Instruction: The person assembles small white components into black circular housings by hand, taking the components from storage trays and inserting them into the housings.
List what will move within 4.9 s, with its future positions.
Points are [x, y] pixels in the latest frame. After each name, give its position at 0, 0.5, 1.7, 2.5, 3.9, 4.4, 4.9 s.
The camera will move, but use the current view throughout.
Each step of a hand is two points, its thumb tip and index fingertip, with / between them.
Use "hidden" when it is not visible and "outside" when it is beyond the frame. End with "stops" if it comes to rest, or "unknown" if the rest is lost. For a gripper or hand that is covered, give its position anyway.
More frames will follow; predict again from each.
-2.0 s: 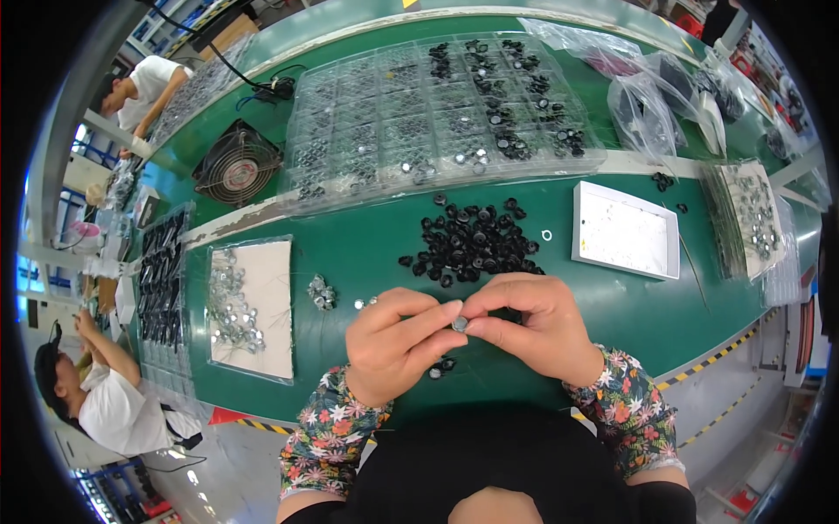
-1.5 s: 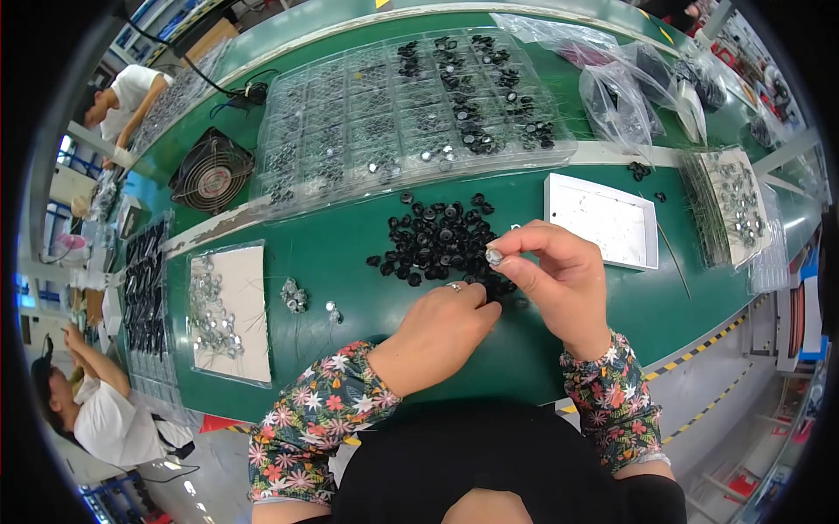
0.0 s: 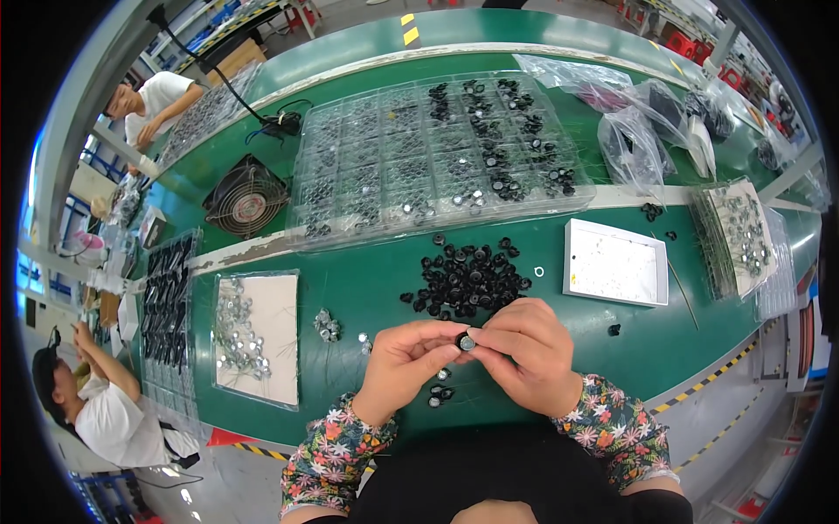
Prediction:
small silver-white round component with wires: [467, 343] [466, 345] [470, 338] hidden hidden hidden [452, 327]
left hand: [455, 351]/[467, 326] [457, 355]/[468, 331] [464, 351]/[474, 325] [479, 355]/[489, 334] [460, 337]/[466, 323] [462, 338]/[470, 314] [458, 341]/[463, 311]
right hand: [479, 352]/[481, 335] [484, 352]/[480, 334] [478, 344]/[485, 328] [487, 344]/[498, 331] [473, 336]/[482, 330] [476, 333]/[483, 326] [477, 336]/[474, 324]

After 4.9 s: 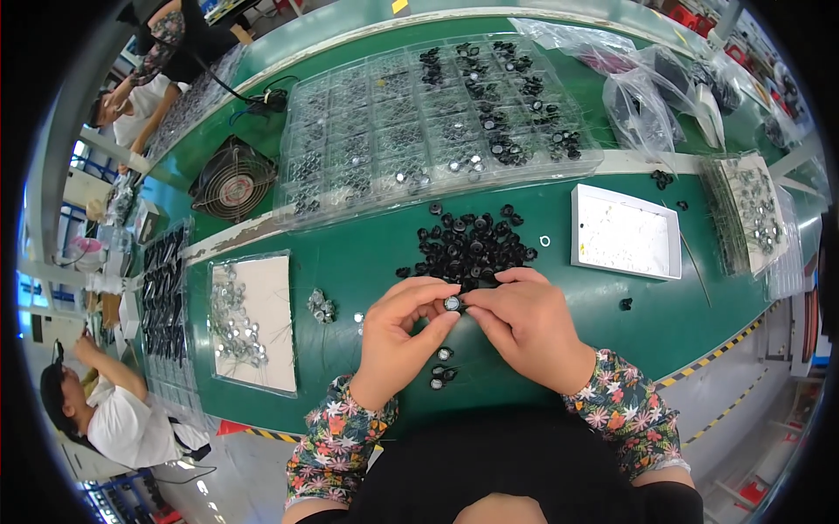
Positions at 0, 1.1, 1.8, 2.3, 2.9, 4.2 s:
small silver-white round component with wires: [452, 304] [450, 341] hidden hidden hidden hidden
black circular housing: [454, 305] [450, 344] hidden hidden hidden hidden
left hand: [459, 318]/[463, 286] [452, 350]/[460, 332] [453, 375]/[462, 352] [452, 389]/[465, 363] [459, 374]/[461, 364] [459, 371]/[460, 366]
right hand: [479, 312]/[476, 300] [495, 388]/[494, 356] [482, 386]/[480, 351] [486, 378]/[481, 359] [493, 370]/[490, 362] [495, 374]/[491, 362]

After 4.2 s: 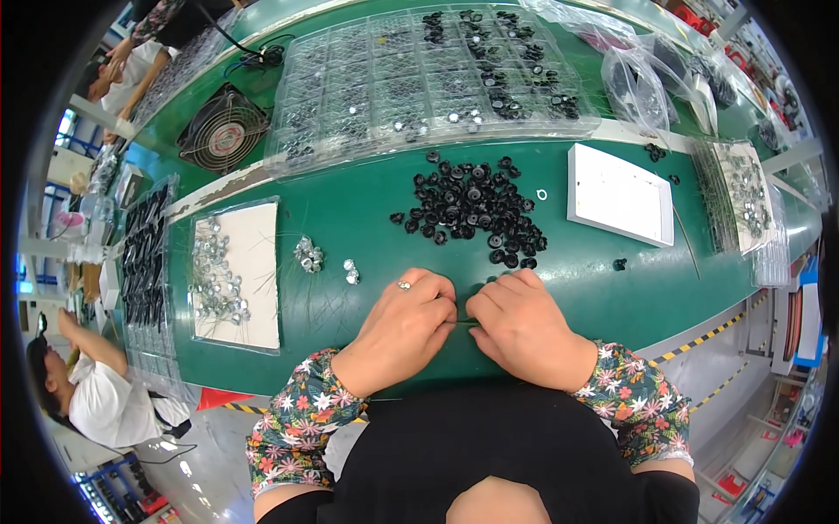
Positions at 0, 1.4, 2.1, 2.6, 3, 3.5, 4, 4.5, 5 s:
bunch of assembled black housings with wires: hidden hidden hidden [434, 321] [462, 309] [485, 104] [457, 59] [484, 53] [484, 53]
left hand: [452, 327]/[453, 321] [452, 330]/[450, 321] [451, 329]/[451, 317] [446, 346]/[455, 317] [438, 342]/[464, 280] [446, 327]/[463, 278] [447, 337]/[465, 291] [436, 328]/[454, 288] [424, 320]/[442, 285]
right hand: [488, 331]/[486, 317] [489, 355]/[483, 296] [478, 326]/[484, 324] [474, 338]/[486, 332] [491, 319]/[496, 312] [512, 100]/[516, 107] [473, 60]/[478, 57] [547, 53]/[542, 44] [629, 260]/[626, 245]

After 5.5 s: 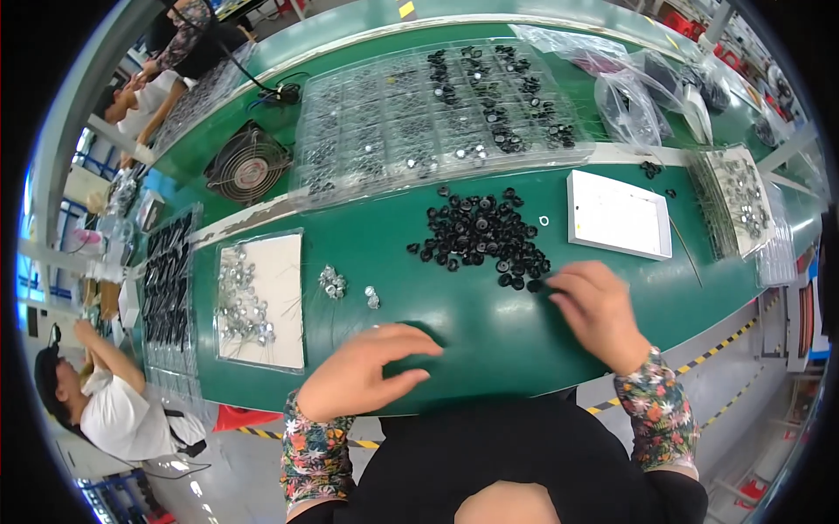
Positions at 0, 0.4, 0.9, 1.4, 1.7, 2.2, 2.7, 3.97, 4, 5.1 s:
small silver-white round component with wires: [370, 292] [370, 292] [370, 292] [370, 296] [370, 298] [371, 301] hidden [446, 275] [446, 275] [456, 284]
left hand: [426, 376]/[440, 349] [374, 345]/[373, 325] [353, 317]/[352, 298] [377, 314]/[375, 298] [372, 318]/[370, 306] [380, 321]/[378, 313] [387, 323]/[382, 312] [451, 293]/[445, 267] [452, 293]/[446, 268] [461, 302]/[456, 280]
right hand: [565, 299]/[563, 285] [562, 221]/[556, 213] [560, 216]/[560, 214] [652, 212]/[649, 205] [616, 206]/[613, 204] [388, 293]/[383, 293] [392, 278]/[393, 272] [465, 282]/[461, 277] [466, 283]/[462, 278] [474, 291]/[471, 287]

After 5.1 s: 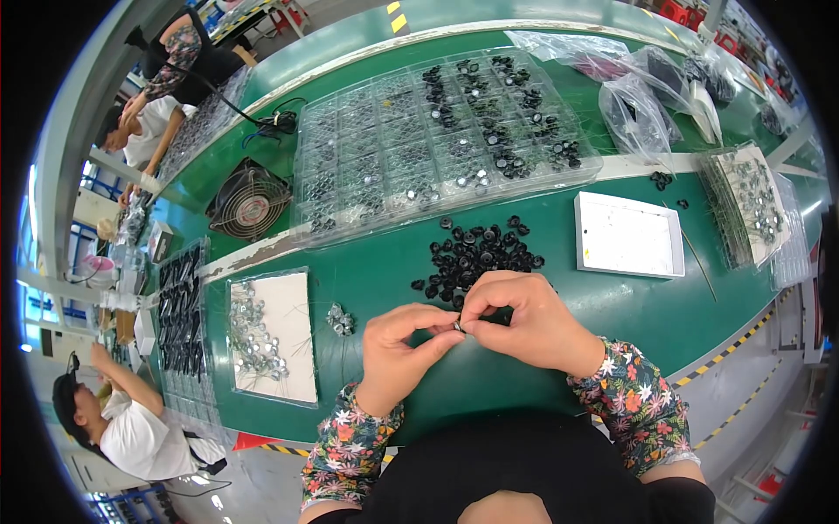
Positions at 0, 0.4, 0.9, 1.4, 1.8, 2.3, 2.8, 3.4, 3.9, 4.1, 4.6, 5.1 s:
small silver-white round component with wires: [459, 325] [467, 330] [465, 330] [461, 326] [441, 328] [456, 328] [469, 333] [473, 332] [447, 318] [443, 310] [450, 314] [451, 311]
left hand: [467, 338]/[460, 318] [474, 338]/[470, 326] [473, 340]/[461, 325] [465, 339]/[458, 319] [448, 344]/[443, 316] [466, 338]/[457, 320] [474, 340]/[464, 328] [478, 340]/[470, 330] [457, 329]/[452, 296] [446, 323]/[449, 292] [440, 317]/[455, 305] [438, 309]/[459, 307]
right hand: [478, 329]/[475, 326] [485, 331]/[491, 330] [482, 332]/[483, 333] [482, 323]/[483, 327] [620, 244]/[624, 242] [564, 282]/[565, 271] [490, 341]/[485, 328] [496, 338]/[488, 325] [564, 334]/[560, 332] [647, 374]/[644, 373] [649, 354]/[649, 347] [477, 325]/[472, 307]

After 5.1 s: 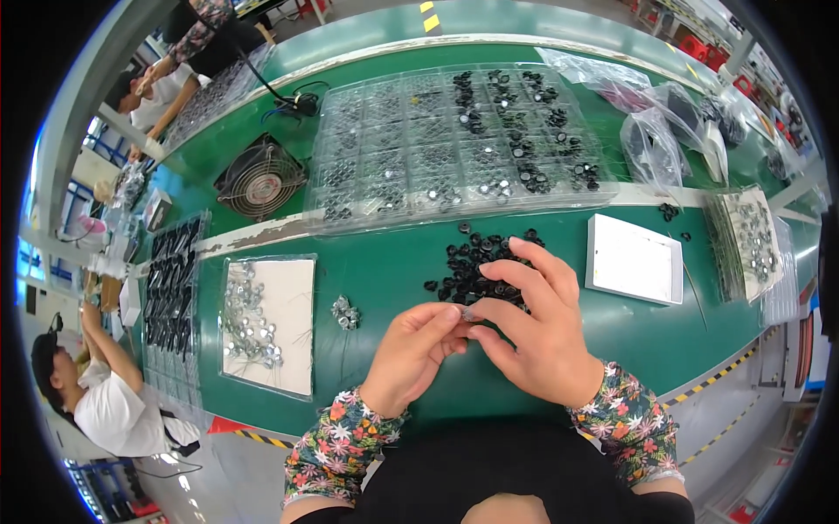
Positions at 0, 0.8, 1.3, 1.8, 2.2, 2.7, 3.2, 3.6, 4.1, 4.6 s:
small silver-white round component with wires: [467, 313] [479, 329] [481, 330] [474, 332] [471, 330] [465, 328] [463, 324] [466, 331] [544, 287] [523, 300]
left hand: [452, 310]/[472, 310] [476, 328]/[486, 325] [473, 332]/[479, 319] [469, 337]/[483, 321] [467, 335]/[481, 324] [461, 334]/[477, 324] [454, 329]/[471, 317] [456, 329]/[479, 310] [431, 296]/[434, 285] [471, 318]/[473, 299]
right hand: [492, 330]/[492, 311] [498, 336]/[498, 322] [493, 337]/[504, 325] [488, 341]/[497, 330] [485, 339]/[488, 332] [477, 339]/[479, 333] [476, 338]/[483, 322] [490, 336]/[490, 322] [542, 302]/[554, 284] [531, 309]/[537, 292]

